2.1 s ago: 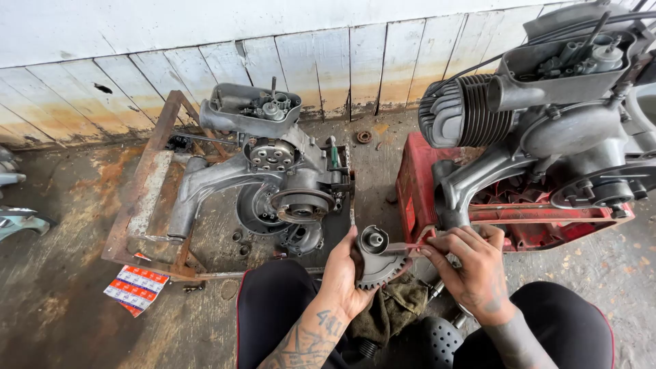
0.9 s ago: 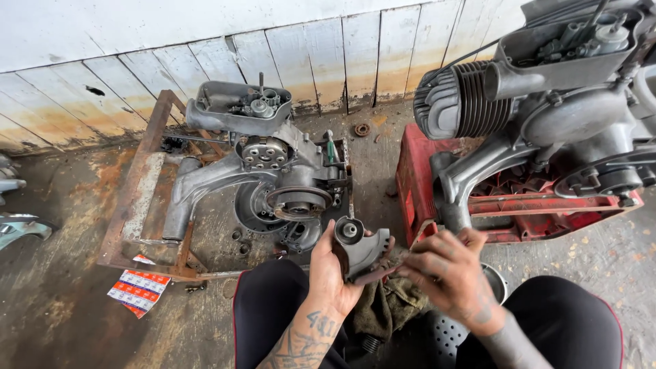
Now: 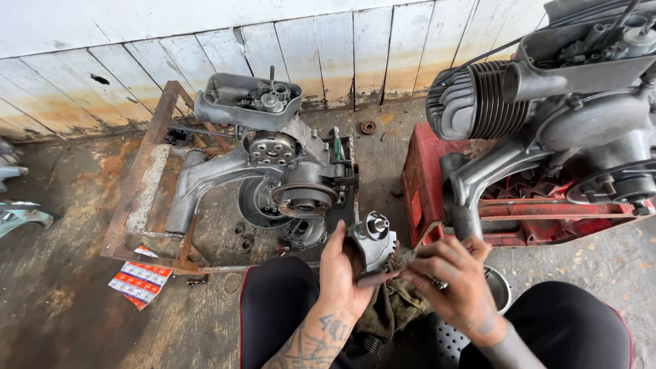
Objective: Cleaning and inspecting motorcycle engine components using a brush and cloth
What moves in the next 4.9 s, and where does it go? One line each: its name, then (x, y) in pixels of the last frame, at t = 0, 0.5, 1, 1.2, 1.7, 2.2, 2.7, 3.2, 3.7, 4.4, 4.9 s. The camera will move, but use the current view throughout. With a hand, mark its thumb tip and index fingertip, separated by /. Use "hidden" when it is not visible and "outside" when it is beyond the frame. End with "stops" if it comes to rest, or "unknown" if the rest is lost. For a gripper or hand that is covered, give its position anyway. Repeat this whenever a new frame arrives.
metal kickstart quadrant gear with shaft: (373, 242) (369, 234) (374, 239) (380, 242) (394, 256) (400, 276) (405, 281) (398, 283) (383, 271) (381, 248) (407, 260)
red toothbrush: (396, 274) (400, 274) (403, 274) (407, 262) (434, 249) (433, 284) (446, 267) (438, 261) (444, 251) (407, 243) (442, 244)
left hand: (340, 224)/(373, 221) (341, 230)/(362, 231) (347, 230)/(368, 227) (352, 234)/(366, 228) (374, 243)/(387, 246) (395, 250)/(400, 262) (389, 250)/(396, 263) (373, 237)/(397, 260) (352, 226)/(371, 244) (357, 233)/(382, 240) (385, 252)/(403, 243)
right hand: (404, 280)/(408, 268) (407, 280)/(411, 267) (406, 280)/(410, 267) (413, 270)/(419, 257) (437, 257)/(442, 252) (441, 289)/(444, 279) (453, 273)/(458, 264) (439, 268)/(448, 261) (449, 257)/(456, 249) (406, 256)/(398, 238) (431, 240)/(421, 247)

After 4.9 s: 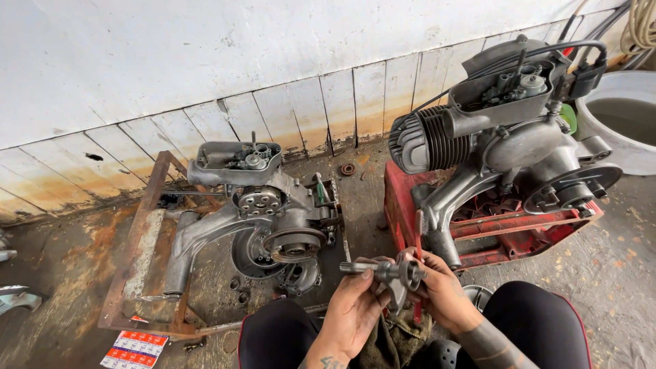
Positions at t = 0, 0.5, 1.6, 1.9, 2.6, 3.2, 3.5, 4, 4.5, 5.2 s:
metal kickstart quadrant gear with shaft: (390, 277) (425, 270) (406, 270) (408, 277) (405, 285) (404, 282) (408, 284) (393, 270) (397, 271) (394, 266)
red toothbrush: (418, 258) (435, 316) (441, 275) (446, 269) (448, 266) (444, 267) (439, 266) (429, 262) stops
left hand: (367, 271)/(383, 261) (404, 299)/(418, 286) (396, 285)/(402, 274) (382, 277)/(403, 280) (383, 274)/(410, 264) (382, 272)/(413, 267) (387, 276)/(411, 262) (383, 273)/(394, 261) (390, 281)/(388, 254) (380, 272)/(395, 248)
right hand: (409, 256)/(402, 264) (428, 256)/(420, 256) (430, 269)/(413, 264) (429, 275)/(415, 265) (424, 286)/(413, 270) (423, 282)/(410, 265) (423, 276)/(408, 261) (425, 265)/(405, 262) (424, 264)/(404, 262) (437, 262)/(405, 257)

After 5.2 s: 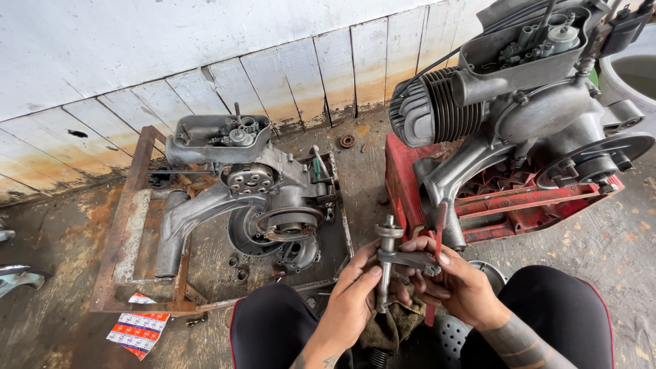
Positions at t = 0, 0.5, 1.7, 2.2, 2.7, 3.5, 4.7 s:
metal kickstart quadrant gear with shaft: (395, 259) (390, 257) (394, 264) (391, 269) (390, 269) (397, 270) (368, 248)
red toothbrush: (437, 252) (443, 259) (454, 268) (438, 295) (436, 299) (442, 299) (460, 267)
left hand: (379, 269)/(396, 240) (376, 267)/(386, 246) (380, 274)/(391, 244) (370, 272)/(386, 252) (369, 274)/(383, 253) (375, 272)/(391, 265) (356, 265)/(366, 264)
right hand: (443, 255)/(407, 248) (421, 265)/(403, 250) (422, 277)/(404, 253) (415, 288)/(397, 257) (415, 289)/(397, 259) (422, 292)/(412, 256) (426, 266)/(419, 264)

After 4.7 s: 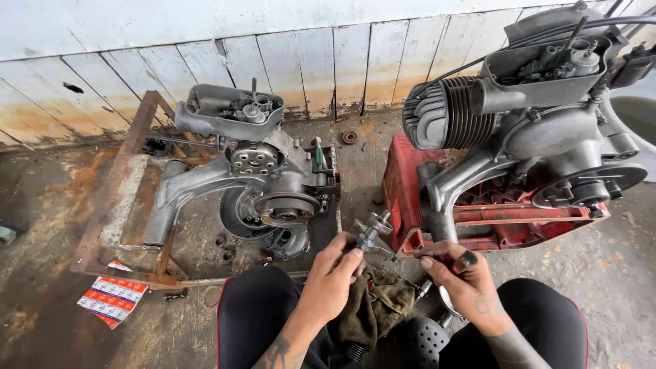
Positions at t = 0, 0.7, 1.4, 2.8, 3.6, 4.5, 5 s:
metal kickstart quadrant gear with shaft: (372, 238) (378, 249) (370, 243) (387, 268) (391, 268) (407, 267) (404, 264)
red toothbrush: (458, 268) (441, 277) (435, 273) (475, 255) (474, 255) (444, 260) (437, 259)
left hand: (358, 253)/(368, 254) (368, 261)/(374, 262) (359, 258)/(370, 258) (364, 275)/(370, 279) (362, 279)/(371, 281) (389, 278)/(394, 277) (384, 274)/(392, 273)
right hand: (425, 263)/(418, 260) (408, 278)/(394, 258) (406, 285)/(390, 248) (446, 253)/(431, 242) (446, 254)/(430, 241) (432, 266)/(416, 253) (427, 264)/(412, 252)

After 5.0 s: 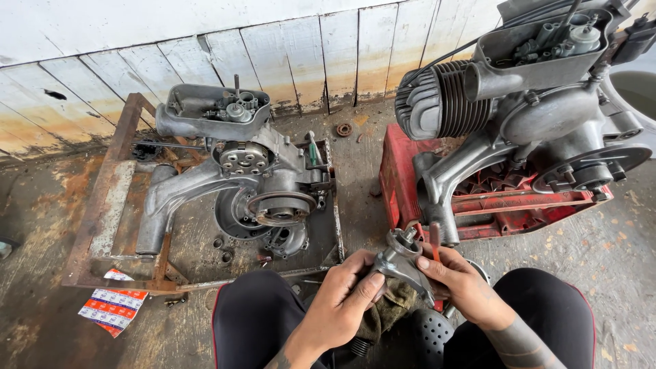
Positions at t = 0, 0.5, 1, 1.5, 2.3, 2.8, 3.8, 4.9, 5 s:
metal kickstart quadrant gear with shaft: (402, 264) (383, 256) (395, 277) (391, 280) (406, 291) (385, 253) (409, 299) (364, 255) (371, 258)
red toothbrush: (436, 256) (451, 242) (472, 262) (478, 271) (458, 257) (421, 253) (437, 253) stops
left hand: (380, 278)/(389, 277) (361, 262)/(378, 263) (366, 269)/(387, 267) (360, 272)/(389, 265) (371, 288)/(403, 267) (359, 282)/(378, 251) (406, 314)/(402, 308) (347, 244)/(370, 267) (356, 248)/(375, 270)
right hand: (425, 262)/(410, 249) (427, 255)/(416, 234) (442, 278)/(434, 268) (444, 289)/(439, 276) (440, 263)/(422, 260) (424, 251)/(402, 240) (415, 278)/(411, 269) (412, 266)/(404, 236) (411, 269)/(402, 240)

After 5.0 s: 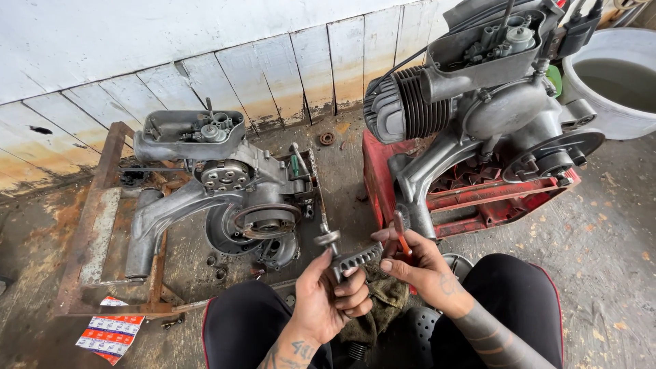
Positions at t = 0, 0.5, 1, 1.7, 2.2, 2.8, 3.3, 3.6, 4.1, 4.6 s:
metal kickstart quadrant gear with shaft: (343, 258) (358, 260) (366, 258) (293, 252) (313, 237) (283, 262) (293, 238) (290, 238) (293, 262) (301, 243)
red toothbrush: (405, 246) (396, 240) (391, 239) (414, 238) (414, 234) (416, 232) (413, 231) stops
left hand: (329, 250)/(348, 269) (341, 268)/(372, 272) (341, 280)/(373, 268) (285, 270)/(295, 279) (286, 256)/(322, 249) (245, 260)/(283, 294) (246, 248)/(300, 245) (250, 247)/(299, 246) (286, 292)/(283, 304) (268, 250)/(310, 251)
right hand: (383, 266)/(374, 238) (384, 262)/(372, 246) (383, 268)/(371, 240) (399, 255)/(385, 223) (404, 248)/(388, 222) (406, 246)/(388, 223) (405, 245)/(386, 221) (403, 246)/(384, 223) stops

